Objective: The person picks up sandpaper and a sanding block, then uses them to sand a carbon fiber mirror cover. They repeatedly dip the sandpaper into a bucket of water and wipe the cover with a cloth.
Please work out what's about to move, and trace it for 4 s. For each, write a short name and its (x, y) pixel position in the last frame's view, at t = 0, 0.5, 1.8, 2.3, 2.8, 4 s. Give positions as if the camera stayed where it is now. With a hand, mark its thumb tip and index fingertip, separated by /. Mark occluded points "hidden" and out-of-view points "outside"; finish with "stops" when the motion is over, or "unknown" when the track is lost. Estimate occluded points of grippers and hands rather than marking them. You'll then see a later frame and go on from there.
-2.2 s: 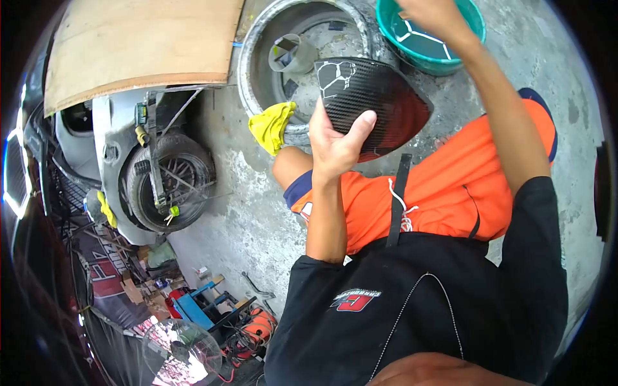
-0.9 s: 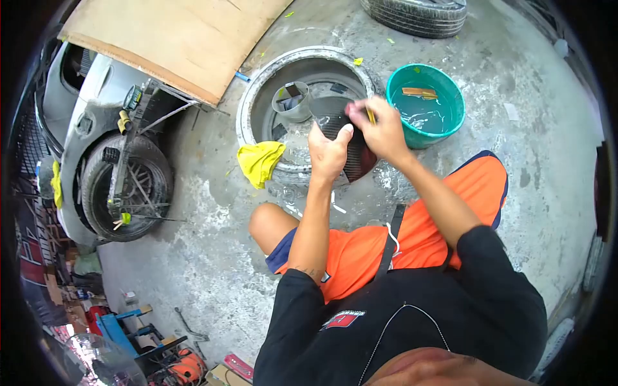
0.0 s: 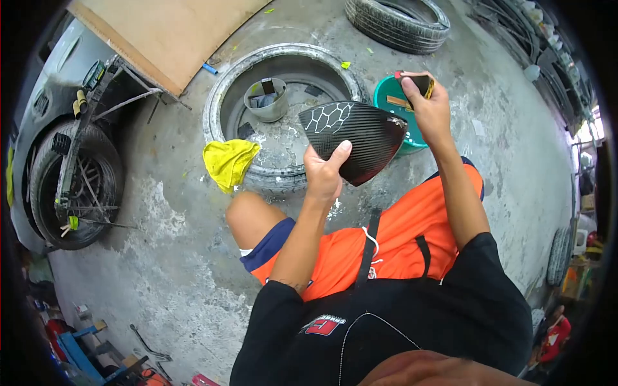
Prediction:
carbon fiber mirror cover: (355, 137) (365, 150) (344, 148) (343, 160) (305, 119) (317, 120)
red sanding block wrapped in sandpaper: (417, 84) (381, 118) (351, 118) (352, 140) (371, 149) (396, 102)
left hand: (349, 145)/(340, 125) (345, 138)/(364, 132) (338, 140)/(348, 147) (328, 137)/(338, 142) (270, 126)/(282, 109) (302, 119)/(322, 107)
right hand: (399, 79)/(396, 80) (378, 125)/(377, 113) (348, 120)/(344, 111) (351, 143)/(346, 135) (370, 137)/(364, 134) (387, 107)/(389, 102)

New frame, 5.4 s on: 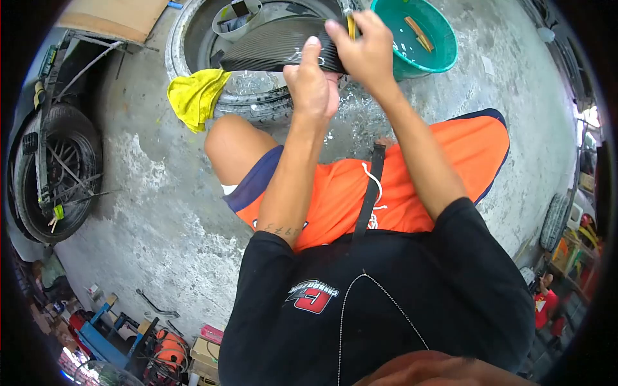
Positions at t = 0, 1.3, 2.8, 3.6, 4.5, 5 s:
carbon fiber mirror cover: (282, 48) (275, 40) (299, 40) (277, 44) (260, 39) (260, 39)
red sanding block wrapped in sandpaper: (348, 29) (356, 6) (377, 49) (363, 30) (350, 15) (354, 32)
left hand: (313, 38)/(317, 30) (322, 37)/(323, 26) (343, 29)/(348, 23) (335, 28)/(333, 20) (325, 28)/(326, 23) (321, 25)/(329, 21)
right hand: (329, 24)/(349, 28) (334, 1)/(358, 8) (366, 51)/(368, 40) (359, 30)/(354, 21) (338, 15)/(341, 10) (344, 30)/(346, 24)

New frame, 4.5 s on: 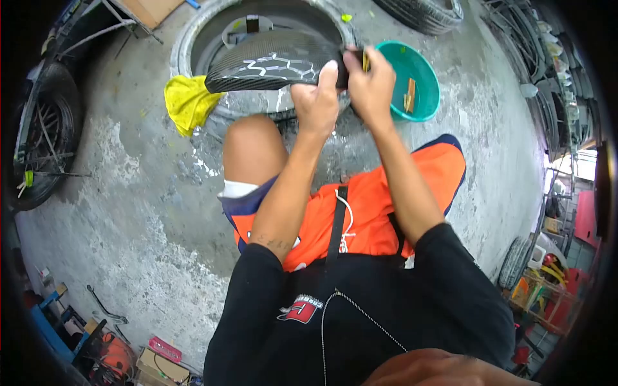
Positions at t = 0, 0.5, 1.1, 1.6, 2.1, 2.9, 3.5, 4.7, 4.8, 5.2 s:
carbon fiber mirror cover: (276, 62) (277, 61) (283, 60) (289, 59) (293, 61) (323, 60) (345, 68) (356, 59) (352, 55) (315, 58)
red sanding block wrapped in sandpaper: (358, 60) (358, 76) (358, 82) (370, 70) (370, 76) (398, 92) (400, 71) (406, 76) (406, 74) (361, 93)
left hand: (335, 66)/(336, 62) (333, 64)/(340, 62) (332, 64)/(336, 63) (340, 69)/(343, 64) (337, 63)/(343, 65) (315, 48)/(335, 44) (338, 64)/(354, 68) (337, 47)/(360, 43) (337, 50)/(356, 47) (335, 64)/(333, 53)
right hand: (348, 57)/(352, 54) (350, 72)/(354, 67) (349, 79)/(353, 71) (355, 62)/(368, 71) (355, 68)/(369, 73) (393, 96)/(396, 92) (393, 74)/(390, 69) (399, 78)/(388, 79) (397, 78)/(390, 78) (354, 88)/(356, 75)

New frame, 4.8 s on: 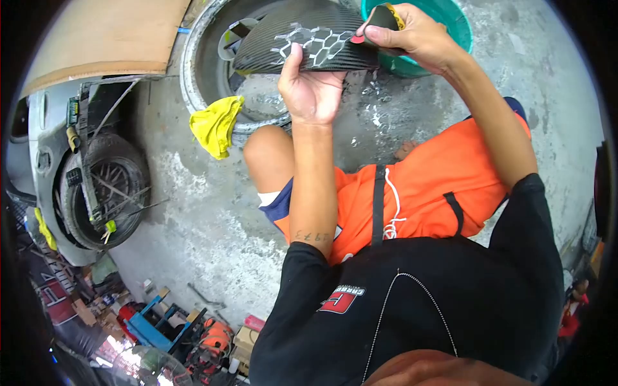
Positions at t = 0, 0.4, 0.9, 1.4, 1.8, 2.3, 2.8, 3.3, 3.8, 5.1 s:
carbon fiber mirror cover: (304, 39) (271, 62) (313, 76) (321, 69) (327, 70) stops
red sanding block wrapped in sandpaper: (380, 26) (334, 77) (359, 50) (355, 62) (356, 69) (336, 89) (345, 54) (339, 86) (348, 60) (360, 67)
left hand: (281, 46)/(306, 25) (292, 58)/(288, 45) (323, 65)/(332, 58) (294, 37)/(276, 47) (315, 46)/(285, 63) (318, 46)/(283, 61) (318, 48)/(289, 66) (316, 46)/(287, 63) (316, 48)/(291, 66) (317, 49)/(293, 65)
right hand: (367, 39)/(364, 40) (326, 73)/(316, 61) (349, 53)/(351, 46) (353, 62)/(347, 52) (353, 72)/(351, 64) (341, 93)/(334, 80) (349, 62)/(346, 53) (345, 87)/(335, 78) (353, 69)/(346, 56) (360, 68)/(356, 58)

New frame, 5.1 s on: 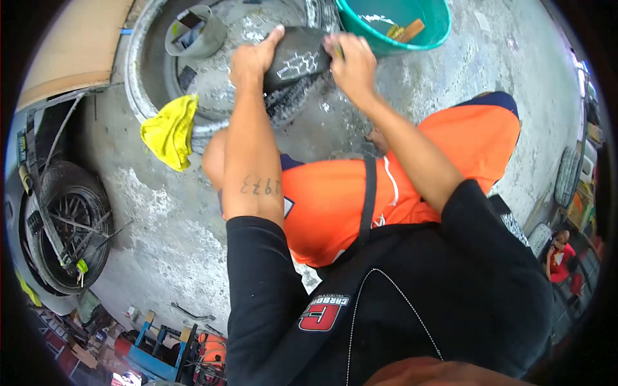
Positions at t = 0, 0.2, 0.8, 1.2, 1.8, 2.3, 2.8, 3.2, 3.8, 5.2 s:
red sanding block wrapped in sandpaper: (335, 49) (331, 41) (343, 56) (331, 37) (338, 48) (332, 44) (334, 46) (338, 61) (320, 78) (443, 48)
left hand: (282, 31)/(252, 52) (282, 31)/(255, 51) (288, 24)/(251, 33) (288, 22)/(253, 37) (280, 20)/(247, 41) (282, 18)/(253, 30) (282, 18)/(248, 36) (286, 20)/(253, 31) (283, 16)/(254, 31) (251, 18)/(277, 27)
right hand: (334, 50)/(330, 39) (333, 43)/(325, 35) (329, 53)/(331, 50) (323, 42)/(324, 37) (326, 44)/(327, 38) (319, 43)/(321, 38) (322, 42)/(323, 39) (326, 49)/(329, 47) (320, 70)/(318, 64) (465, 13)/(430, 6)

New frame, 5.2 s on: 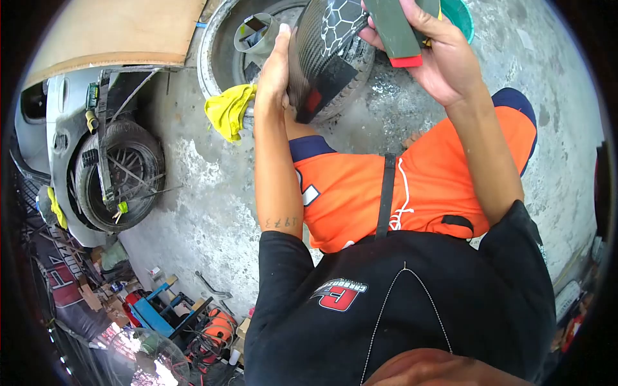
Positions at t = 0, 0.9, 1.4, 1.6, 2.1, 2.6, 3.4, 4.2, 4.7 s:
carbon fiber mirror cover: (326, 53) (318, 73) (303, 62) (316, 66) (344, 79) (359, 72) (345, 66) (373, 52) (341, 36)
red sanding block wrapped in sandpaper: (400, 29) (411, 35) (367, 34) (395, 34) (421, 36) outside (441, 19) (390, 16) (351, 50)
left hand: (281, 26)/(308, 34) (274, 81)/(302, 64) (253, 82)/(285, 63) (265, 77)/(293, 63) (304, 81)/(319, 79) (322, 70)/(330, 69) (293, 82)/(309, 63) (381, 63)/(374, 35) (355, 61)/(345, 39)
right hand: outside (415, 8)/(399, 9) (372, 39)/(335, 21) (374, 9)/(344, 2) (419, 37)/(417, 31) (397, 2)/outside (431, 17)/outside (380, 30)/(372, 16) (341, 44)/(339, 37)

